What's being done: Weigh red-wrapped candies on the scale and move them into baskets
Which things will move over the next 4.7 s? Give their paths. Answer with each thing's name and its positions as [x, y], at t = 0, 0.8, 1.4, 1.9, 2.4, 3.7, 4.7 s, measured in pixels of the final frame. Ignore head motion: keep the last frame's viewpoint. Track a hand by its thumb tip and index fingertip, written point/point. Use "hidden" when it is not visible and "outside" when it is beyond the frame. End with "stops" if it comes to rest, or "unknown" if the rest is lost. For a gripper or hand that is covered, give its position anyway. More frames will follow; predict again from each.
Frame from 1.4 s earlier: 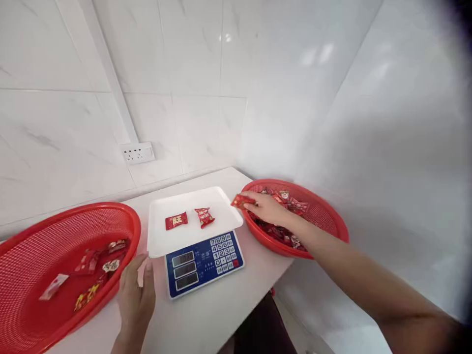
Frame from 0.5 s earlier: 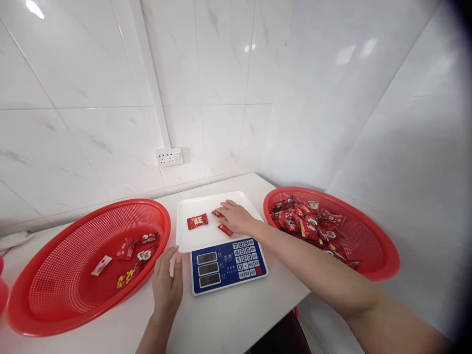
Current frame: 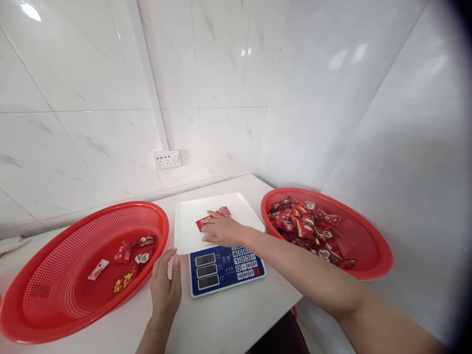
red candy with white dots: hidden hidden hidden hidden hidden [322, 219] [208, 233]
right hand: [202, 240]/[200, 234] [222, 232]/[217, 211] [331, 238]/[328, 232] [309, 235]/[304, 224] [306, 210]/[304, 208] [315, 212]/[320, 219] [213, 239]/[211, 241]

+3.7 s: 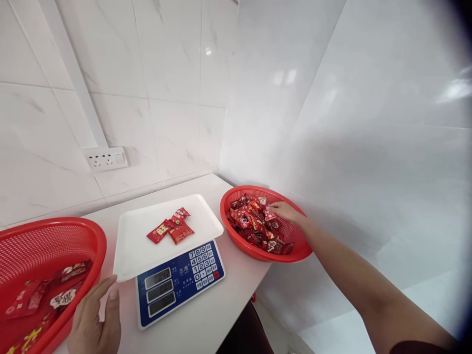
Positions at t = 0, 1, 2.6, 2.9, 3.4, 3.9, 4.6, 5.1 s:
red candy with white dots: [269, 213] [160, 247] stops
right hand: [264, 208]/[268, 214] [164, 254]/[162, 256] [264, 237]/[263, 234] [261, 238]/[257, 228] [256, 233]/[256, 230] [268, 216]/[265, 210] [256, 212]/[256, 209] [251, 210]/[246, 208]

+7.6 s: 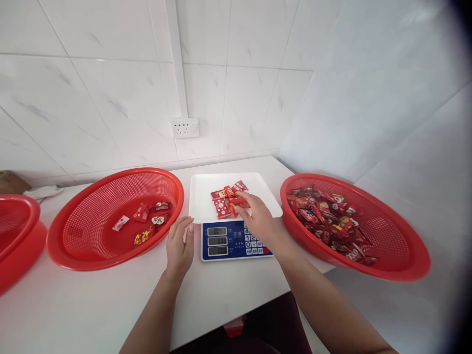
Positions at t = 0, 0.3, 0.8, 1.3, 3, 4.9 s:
orange-red candy with white lettering: [237, 202] [241, 212] stops
right hand: [238, 206]/[236, 196] [272, 228]/[268, 222] [285, 247]/[280, 243] [285, 245]/[281, 241] [283, 247]/[278, 244] [281, 250]/[276, 247]

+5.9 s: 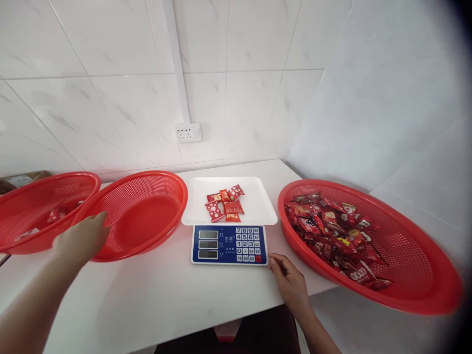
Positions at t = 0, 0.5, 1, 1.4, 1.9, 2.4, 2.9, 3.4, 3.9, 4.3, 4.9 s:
red candy with gold character: [215, 198] [215, 198] [215, 198] [215, 198] [215, 198] [215, 198] [215, 198] [215, 198] [215, 198] [217, 196] [181, 206]
red candy with white dots: [215, 211] [220, 212] [167, 209] [154, 205] stops
red basket with a few candies: [41, 212] [41, 212] [41, 212] [41, 212] [41, 212] [27, 224] [19, 231] [25, 233] stops
red plastic basket: [133, 214] [127, 214] [127, 214] [136, 200] [134, 207] [134, 207] [134, 207] [135, 203] [136, 197] stops
left hand: [110, 221]/[108, 215] [209, 215]/[221, 209] [176, 213]/[172, 192] [161, 219]/[162, 206] [103, 187]/[92, 178] unknown
right hand: [270, 259]/[267, 256] [270, 261]/[267, 258] [270, 262]/[266, 258] [269, 261]/[266, 259] [268, 262]/[264, 258] [269, 261]/[265, 258] [268, 261]/[265, 258] [268, 261]/[266, 259] [270, 261]/[267, 259] [271, 262]/[268, 259] [264, 259]/[259, 251]

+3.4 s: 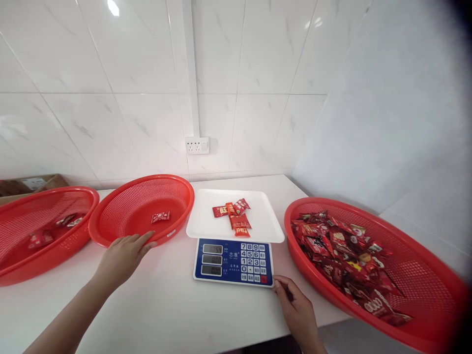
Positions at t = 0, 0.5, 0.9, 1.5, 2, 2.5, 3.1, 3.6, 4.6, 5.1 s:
red candy with gold character: [220, 210] [220, 210] [223, 209] [187, 217] [158, 223] stops
red candy with white lettering: [241, 206] [241, 206] [241, 206] [241, 206] [241, 206] [241, 206] [241, 206] [241, 206] [228, 200] [151, 200]
plain red candy packet: [240, 222] [240, 222] [240, 222] [240, 222] [240, 222] [240, 222] [240, 222] [237, 219] [137, 220] [137, 220]
small orange-red candy: [230, 208] [230, 208] [230, 208] [230, 208] [230, 208] [230, 208] [223, 203] [168, 219] stops
orange-red candy with white lettering: [242, 232] [242, 232] [242, 232] [242, 232] [240, 233] [232, 219] [127, 216] stops
left hand: [151, 242]/[152, 234] [166, 227]/[164, 218] [225, 217]/[226, 212] [184, 218]/[183, 210] [185, 243]/[188, 241] [182, 241]/[186, 239] stops
right hand: [275, 283]/[272, 280] [276, 283]/[273, 280] [278, 284]/[274, 281] [271, 281]/[265, 271] [236, 234]/[233, 231] [226, 224]/[223, 225] [215, 208]/[211, 206] [233, 225]/[224, 217] [218, 208]/[213, 199] [256, 210]/[253, 196]

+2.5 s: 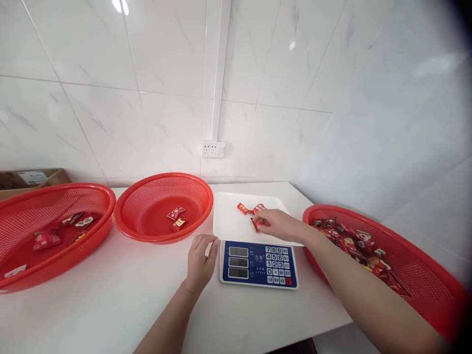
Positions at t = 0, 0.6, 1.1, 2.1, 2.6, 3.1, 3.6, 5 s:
red candy with white lettering: [259, 208] [259, 208] [259, 208] [245, 203] [166, 200] stops
plain red candy packet: [258, 224] [258, 224] [257, 222] [152, 221] stops
small orange-red candy: [243, 208] [239, 206] [184, 220] stops
orange-red candy with white lettering: [259, 221] [143, 216] [143, 216] [143, 216] [143, 216] [143, 216] hidden hidden
left hand: [215, 242]/[218, 240] [209, 238]/[212, 239] [211, 238]/[214, 238] [212, 239]/[215, 239] [211, 238]/[213, 237] [211, 236]/[210, 235] stops
right hand: [257, 226]/[253, 227] [237, 210]/[232, 208] [260, 227]/[248, 219] [244, 210]/[237, 202] [284, 213]/[278, 200] [346, 266]/[336, 244] [366, 246]/[361, 231] [342, 258]/[335, 237]

